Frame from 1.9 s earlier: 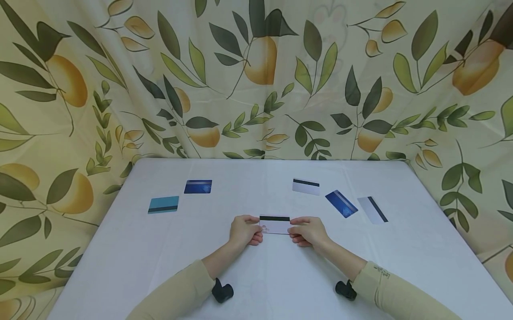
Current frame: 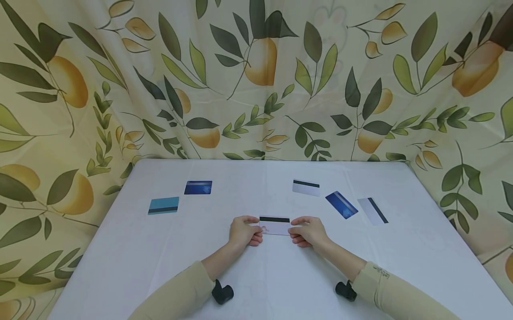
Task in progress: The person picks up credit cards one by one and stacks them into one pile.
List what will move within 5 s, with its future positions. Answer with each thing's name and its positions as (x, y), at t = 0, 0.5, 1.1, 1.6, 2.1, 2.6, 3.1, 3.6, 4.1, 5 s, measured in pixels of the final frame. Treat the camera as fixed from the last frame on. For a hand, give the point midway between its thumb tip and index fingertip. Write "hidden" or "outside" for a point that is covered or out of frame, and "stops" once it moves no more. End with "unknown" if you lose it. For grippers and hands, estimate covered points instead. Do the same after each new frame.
left hand: (270, 225) (271, 214) (277, 194) (288, 183) (293, 179) (298, 178) (299, 180) (298, 180) (297, 181) (295, 186)
right hand: (299, 226) (307, 211) (326, 195) (336, 188) (340, 184) (340, 182) (338, 184) (338, 184) (338, 184) (332, 190)

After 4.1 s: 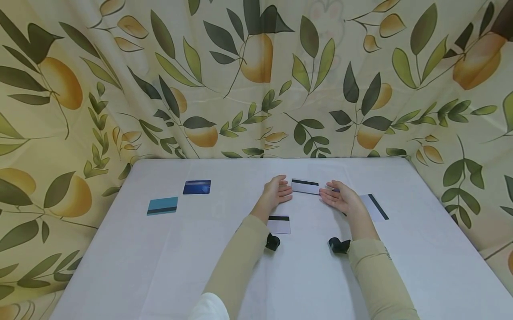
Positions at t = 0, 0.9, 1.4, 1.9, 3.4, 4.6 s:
white card with black stripe: (305, 187) (301, 191) (301, 191) (300, 191) (290, 195) (277, 217)
left hand: (296, 179) (294, 184) (296, 187) (296, 190) (286, 198) (273, 220)
right hand: (337, 181) (332, 188) (326, 192) (322, 194) (312, 200) (301, 221)

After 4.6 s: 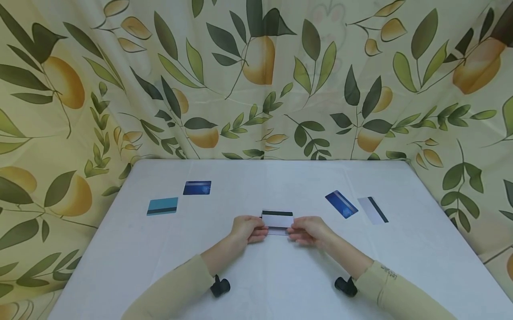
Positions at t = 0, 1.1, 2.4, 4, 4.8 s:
right hand: (301, 222) (298, 228) (297, 230) (297, 232) (310, 217)

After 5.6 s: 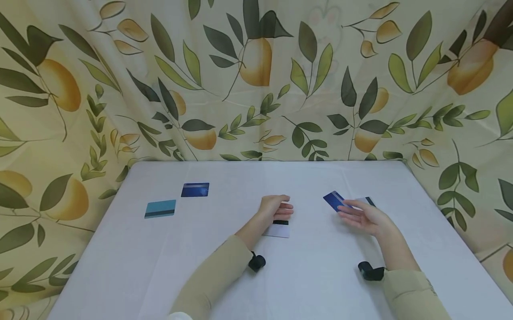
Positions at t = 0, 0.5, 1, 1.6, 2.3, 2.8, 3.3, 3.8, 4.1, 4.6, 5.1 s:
dark blue card with silver stripe: (337, 202) (337, 202) (337, 202) (337, 202) (339, 204) (337, 206) (336, 207) (334, 208) stops
left hand: (297, 198) (318, 190) (321, 184) (327, 183) (330, 184) (329, 185) (328, 188) (329, 196) (328, 197) (327, 205) (329, 208)
right hand: (355, 200) (368, 204) (374, 208) (379, 208) (376, 208) (375, 207) (373, 207) (371, 206) (371, 209) (365, 212) (359, 214)

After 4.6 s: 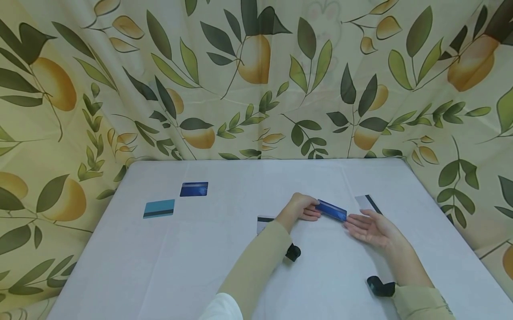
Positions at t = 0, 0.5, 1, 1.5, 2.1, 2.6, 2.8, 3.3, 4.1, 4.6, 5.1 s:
dark blue card with silver stripe: (331, 211) (332, 209) (329, 206) (319, 205) (303, 205) (289, 209) (284, 212) (276, 218) (272, 224) stops
left hand: (327, 204) (328, 206) (324, 203) (315, 203) (298, 206) (285, 210) (280, 213) (272, 218) (269, 224) stops
right hand: (365, 211) (359, 212) (352, 210) (341, 209) (328, 209) (315, 212) (310, 214) (301, 219) (297, 225) stops

